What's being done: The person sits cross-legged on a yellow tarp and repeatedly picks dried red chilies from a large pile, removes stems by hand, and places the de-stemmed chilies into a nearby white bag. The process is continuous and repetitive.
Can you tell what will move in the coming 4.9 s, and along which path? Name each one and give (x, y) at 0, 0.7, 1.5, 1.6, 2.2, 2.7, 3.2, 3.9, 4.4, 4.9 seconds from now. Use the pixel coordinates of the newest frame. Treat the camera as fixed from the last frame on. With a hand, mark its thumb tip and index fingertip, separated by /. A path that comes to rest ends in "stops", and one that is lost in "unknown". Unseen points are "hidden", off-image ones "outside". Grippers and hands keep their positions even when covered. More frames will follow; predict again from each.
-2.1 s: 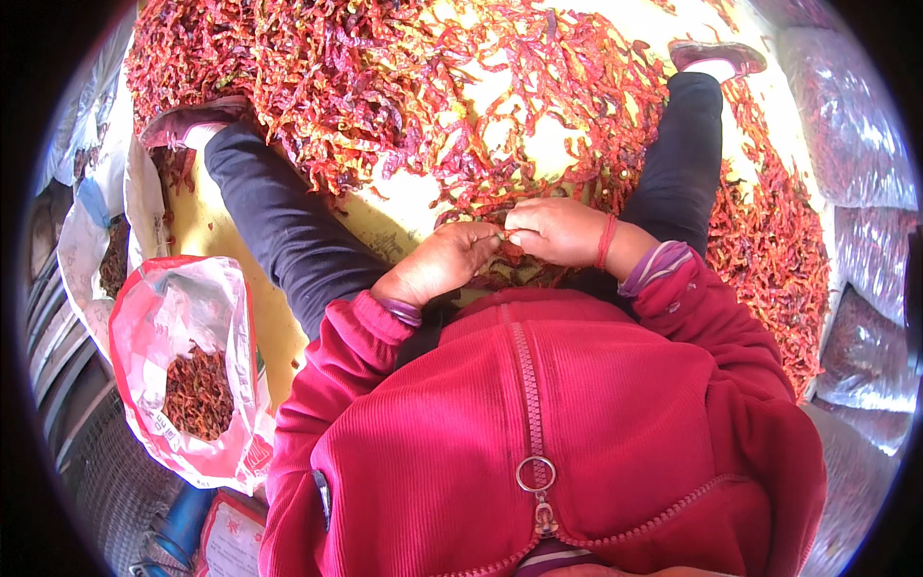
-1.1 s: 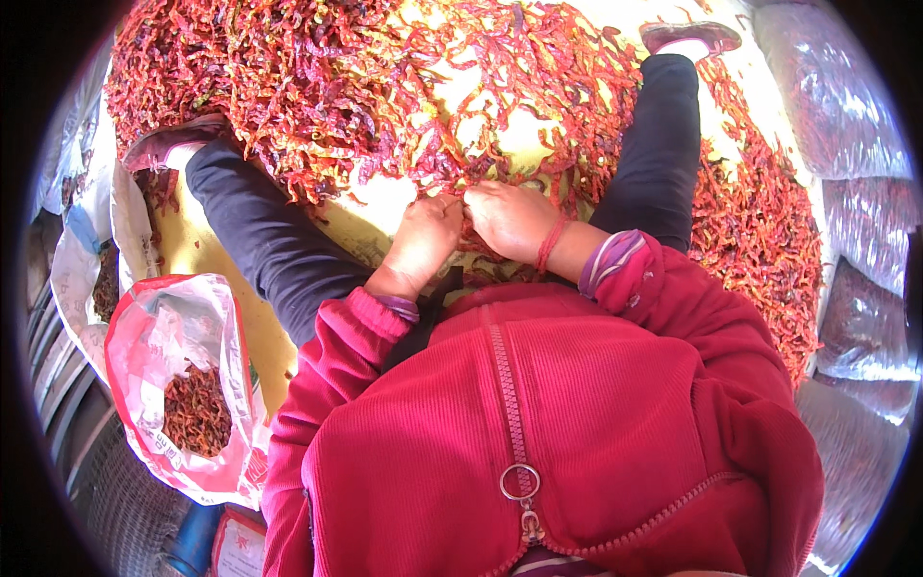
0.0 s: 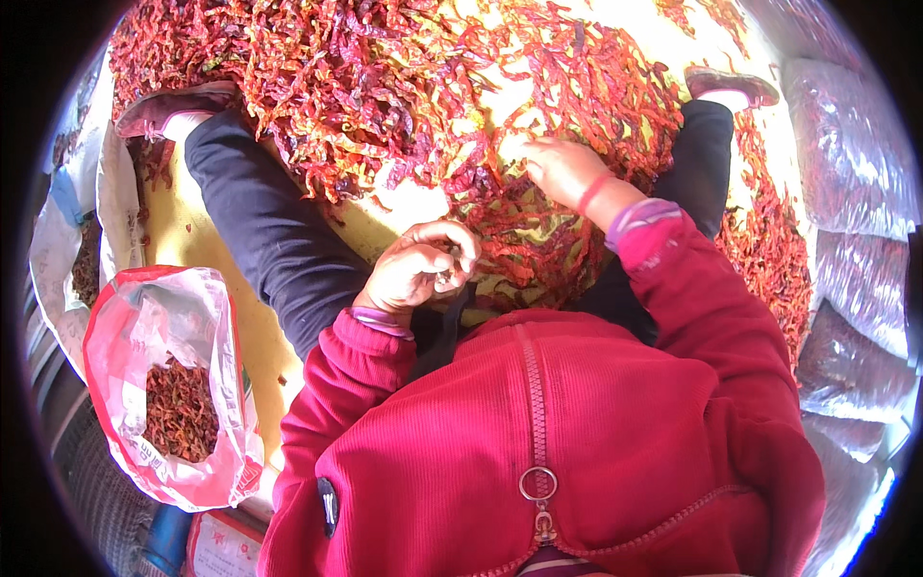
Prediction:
bunch of chili stems and scraps: (450, 263) (482, 258) (468, 240) (468, 243) (456, 247) (357, 265) (370, 251) (373, 259) (410, 235) (447, 216)
small heap of dried red chilies: (531, 242) (531, 242) (531, 242) (531, 242) (531, 242) (528, 264) (589, 231) (591, 242) (538, 227) (538, 227)
left hand: (447, 257)/(469, 254) (498, 235)/(514, 224) (469, 211)/(476, 220) (470, 215)/(478, 217) (463, 217)/(474, 214) (350, 230)/(359, 225) (361, 216)/(374, 214) (370, 225)/(380, 218) (410, 195)/(417, 206) (449, 189)/(453, 189)
right hand: (533, 165)/(521, 148) (518, 226)/(522, 226) (522, 149)/(515, 144) (510, 161)/(500, 153) (476, 220)/(459, 213) (483, 257)/(465, 248) (559, 197)/(551, 177) (596, 213)/(597, 193) (590, 169)/(591, 163) (505, 97)/(503, 93)

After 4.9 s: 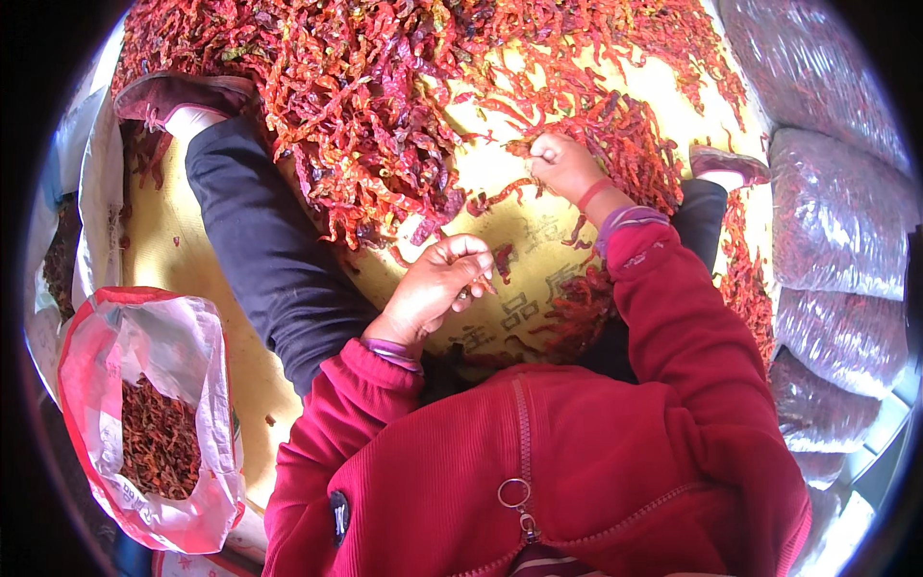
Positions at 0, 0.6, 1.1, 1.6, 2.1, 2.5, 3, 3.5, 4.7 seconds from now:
bunch of chili stems and scraps: (479, 283) (490, 265) (481, 259) (480, 268) (487, 267) (492, 272) (459, 255) (472, 274) (487, 268)
dark red dried chili: hidden hidden hidden (539, 214) (503, 245) (501, 253) (493, 226) (498, 216) (498, 216)
left hand: (483, 256)/(487, 257) (488, 256)/(493, 254) (476, 257)/(480, 247) (471, 261)/(478, 251) (497, 262)/(509, 246) (495, 270)/(500, 260) (455, 227)/(462, 233) (482, 239)/(487, 249) (492, 249)/(494, 266)
right hand: (532, 159)/(529, 154) (519, 210)/(509, 208) (548, 156)/(545, 160) (554, 191)/(540, 186) (506, 254)/(491, 226) (508, 263)/(492, 236) (514, 250)/(500, 245) (546, 147)/(535, 139) (511, 101)/(506, 85)

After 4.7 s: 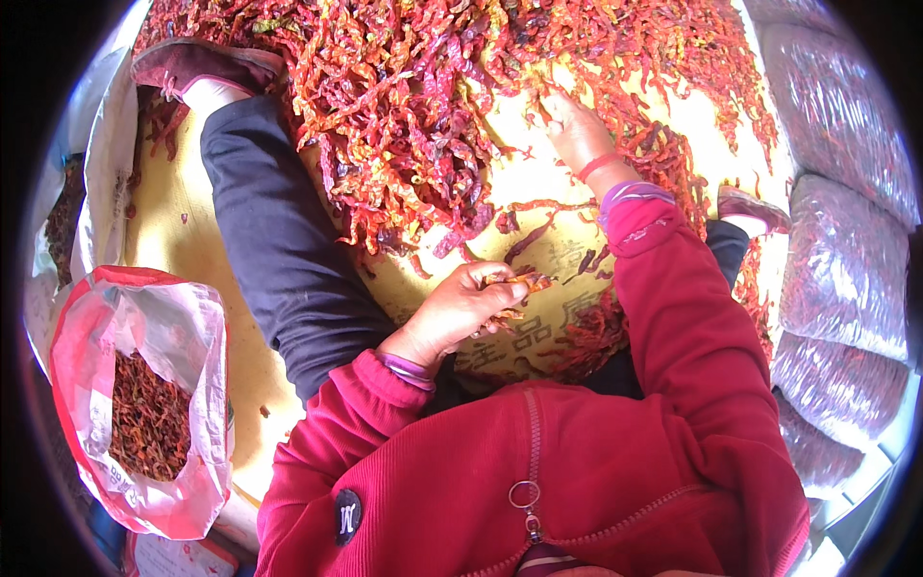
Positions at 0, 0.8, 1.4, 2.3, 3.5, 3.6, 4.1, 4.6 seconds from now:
bunch of chili stems and scraps: (512, 296) (502, 286) (493, 293) (483, 288) (492, 294) (495, 298) (489, 296) (493, 291)
pale dried chili: hidden hidden hidden (561, 148) (525, 253) (524, 261) (514, 261) hidden
left hand: (520, 277)/(518, 294) (507, 257)/(511, 254) (494, 253)/(502, 265) (483, 244)/(490, 251) (508, 255)/(516, 240) (510, 258)/(519, 246) (497, 254)/(506, 249) (493, 255)/(502, 256)
right hand: (553, 118)/(550, 100) (528, 192)/(529, 186) (502, 114)/(506, 113) (560, 142)/(551, 137) (528, 241)/(504, 219) (522, 253)/(499, 226) (523, 266)/(491, 228) (525, 102)/(542, 99)

